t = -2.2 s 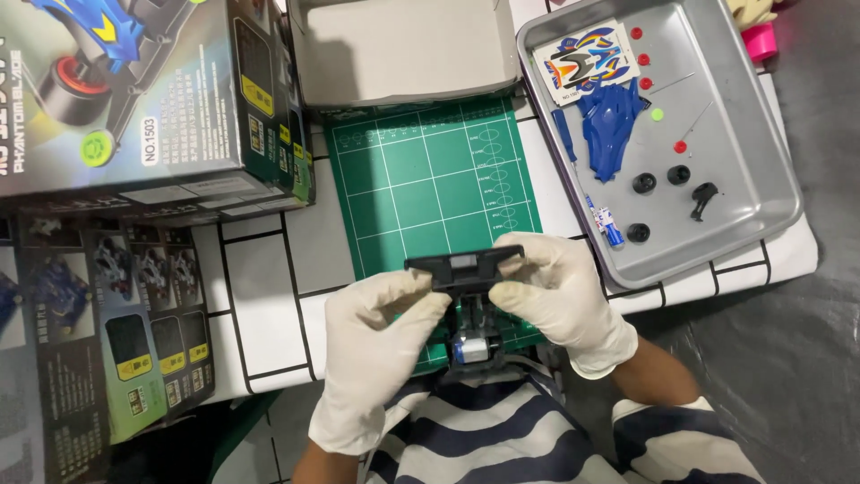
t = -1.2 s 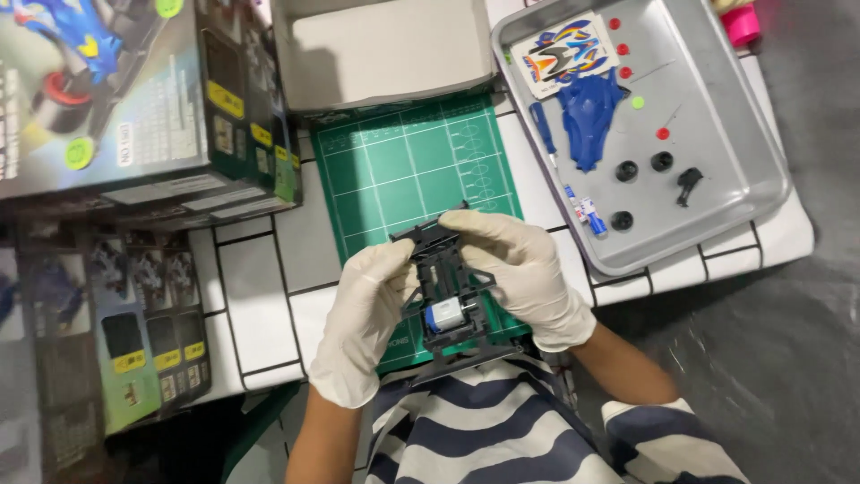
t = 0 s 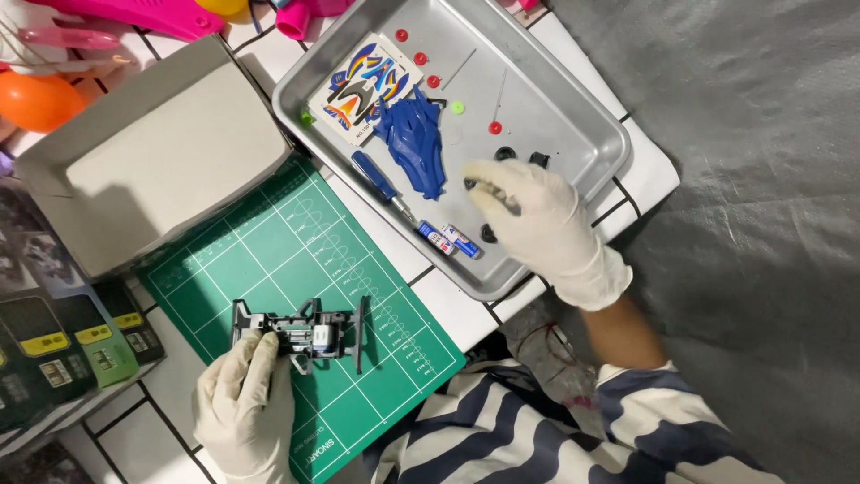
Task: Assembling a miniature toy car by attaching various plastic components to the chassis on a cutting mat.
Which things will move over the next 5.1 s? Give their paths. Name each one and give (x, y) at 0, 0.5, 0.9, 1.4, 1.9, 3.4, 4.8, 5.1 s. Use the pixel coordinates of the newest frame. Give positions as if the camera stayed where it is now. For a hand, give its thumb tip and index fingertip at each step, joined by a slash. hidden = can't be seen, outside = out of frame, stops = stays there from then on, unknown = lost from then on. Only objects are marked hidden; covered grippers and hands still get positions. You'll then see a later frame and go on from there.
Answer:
black toy car chassis: (304, 333) (309, 338) (306, 337) (300, 339) (301, 340) (306, 337) (291, 316) (293, 316)
blue car body shell: (413, 141) (429, 132) (484, 34) (409, 163) stops
small red roller: (421, 58) (421, 58) (421, 58) (419, 60) (418, 63) (460, 52) hidden (530, 110)
small red roller: (433, 81) (433, 81) (433, 81) (433, 81) (433, 81) (467, 62) (506, 121) (506, 121)
left hand: (275, 348)/(268, 338) (281, 363)/(260, 353) (274, 362)/(258, 351) (265, 361)/(252, 351) (264, 360)/(245, 355) (266, 362)/(254, 357) (268, 365)/(254, 358) (281, 363)/(256, 357)
right hand: (471, 192)/(459, 174) (454, 193)/(393, 85) (496, 143)/outside (414, 101)/(394, 69) (432, 82)/(388, 53) (485, 44)/(424, 41) (536, 126)/(514, 120) (530, 156)/(513, 144)

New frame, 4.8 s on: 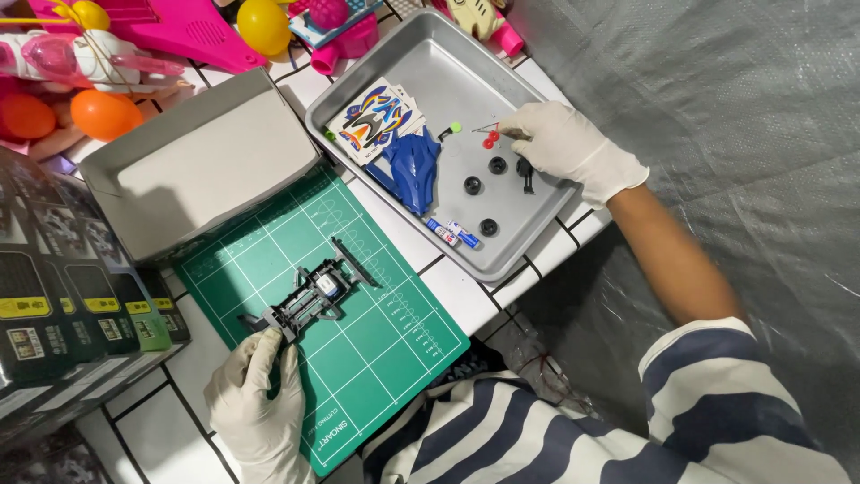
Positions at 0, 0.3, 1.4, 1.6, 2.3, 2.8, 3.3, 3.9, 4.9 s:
black toy car chassis: (309, 298) (311, 300) (319, 301) (319, 301) (318, 302) (311, 307) (316, 311) (336, 321) (332, 327)
black plastic clip: (528, 183) (528, 183) (527, 187) (542, 171) (532, 176) (533, 181) (533, 178) hidden (279, 336)
left hand: (285, 343)/(274, 333) (297, 344)/(276, 335) (312, 347)/(257, 323) (308, 348)/(257, 323) (307, 347)/(260, 319) (303, 348)/(259, 319) (308, 352)/(257, 319) (314, 356)/(271, 321) (315, 363)/(271, 327)
right hand: (519, 139)/(501, 136) (516, 159)/(501, 152) (535, 183)/(525, 184) (561, 179)/(543, 180) (534, 196)/(518, 166) (537, 191)/(523, 176) (531, 188)/(528, 172) (321, 336)/(294, 314) (296, 344)/(268, 311)

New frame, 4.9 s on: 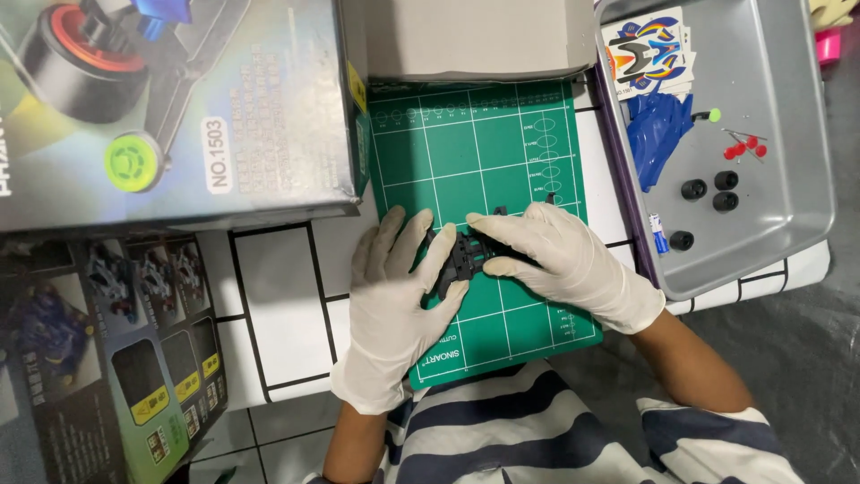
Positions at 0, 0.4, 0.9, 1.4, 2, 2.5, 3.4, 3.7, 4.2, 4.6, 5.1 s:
black wheel: (726, 202) (726, 202) (726, 202) (731, 202) hidden hidden hidden (560, 281) (550, 328) (566, 351) (550, 328)
thin metal axle: (754, 134) (754, 134) (754, 134) (754, 134) (754, 134) (721, 174) (626, 290) (618, 309) (605, 340) (595, 366) (584, 354)
left hand: (460, 281)/(453, 228) (459, 282)/(452, 230) (465, 282)/(462, 234) (476, 289)/(432, 208) (462, 278)/(415, 202) (475, 290)/(400, 209) (616, 290)/(595, 292) (590, 308)/(577, 285) (580, 356)/(570, 335) (600, 380)/(589, 358) (583, 356)/(569, 338)
right hand: (482, 262)/(471, 213) (486, 259)/(481, 219) (536, 260)/(500, 250) (741, 204)/(748, 188) (801, 133)/(775, 134) (751, 121)/(755, 137) (647, 261)/(620, 256) (688, 283)/(680, 265) (573, 355)/(585, 341) (617, 377)/(600, 360) (604, 373)/(590, 339)

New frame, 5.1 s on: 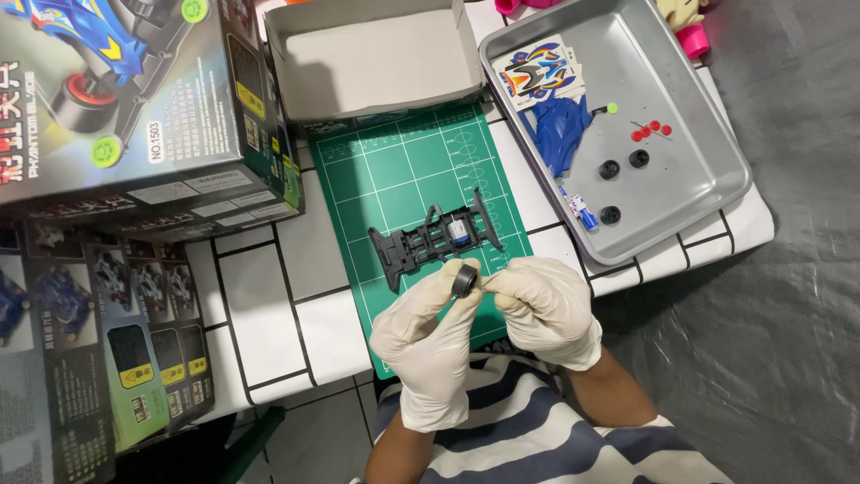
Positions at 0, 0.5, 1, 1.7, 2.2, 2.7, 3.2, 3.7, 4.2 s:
black wheel: (464, 281) (476, 287) (475, 263) (469, 252) (459, 279) (503, 278) stops
thin metal axle: (480, 288) (491, 294) (486, 269) (456, 277) (436, 283) (465, 267) (490, 253) stops
left hand: (481, 291)/(459, 271) (492, 296)/(469, 276) (479, 263)/(471, 258) (481, 257)/(467, 246) (458, 290)/(432, 252) (509, 286)/(488, 274) (465, 258)/(429, 205) stops
right hand: (500, 302)/(493, 281) (506, 301)/(494, 286) (498, 270)/(490, 262) (484, 251)/(479, 269) (482, 289)/(470, 265) (488, 286)/(491, 266) (505, 277)/(502, 271) stops

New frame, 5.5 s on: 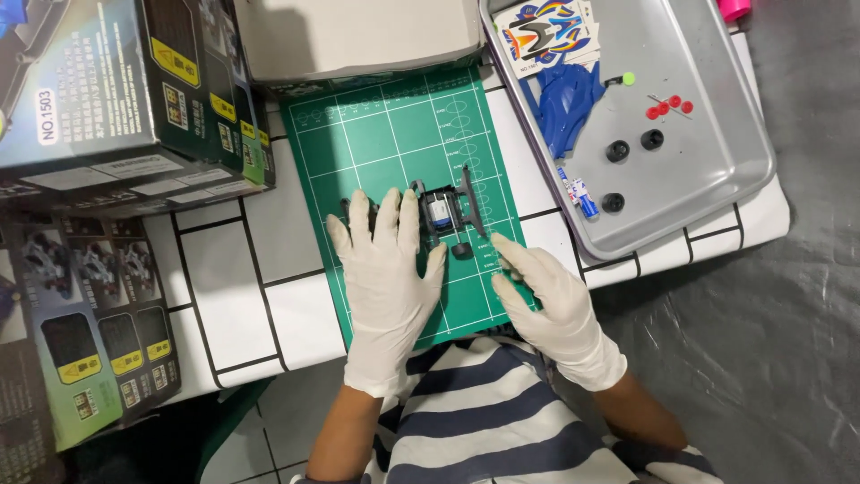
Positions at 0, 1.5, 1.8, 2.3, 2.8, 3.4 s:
black toy car chassis: (421, 215) (421, 208) (436, 206) stops
black wheel: (462, 250) (422, 263) (422, 262) (423, 260) (424, 255) (416, 259)
green plastic gear: (628, 78) (628, 78) (628, 78) (628, 78) (632, 83) (496, 216)
left hand: (438, 249)/(412, 193) (445, 270)/(414, 233) (424, 252)/(407, 212) (427, 270)/(408, 235) (419, 267)/(408, 245) (423, 267)/(417, 250)
right hand: (497, 272)/(496, 244) (699, 137)/(687, 121) (700, 138)/(688, 122) (685, 113)/(669, 99) (638, 88)/(632, 86) (503, 208)/(493, 196)

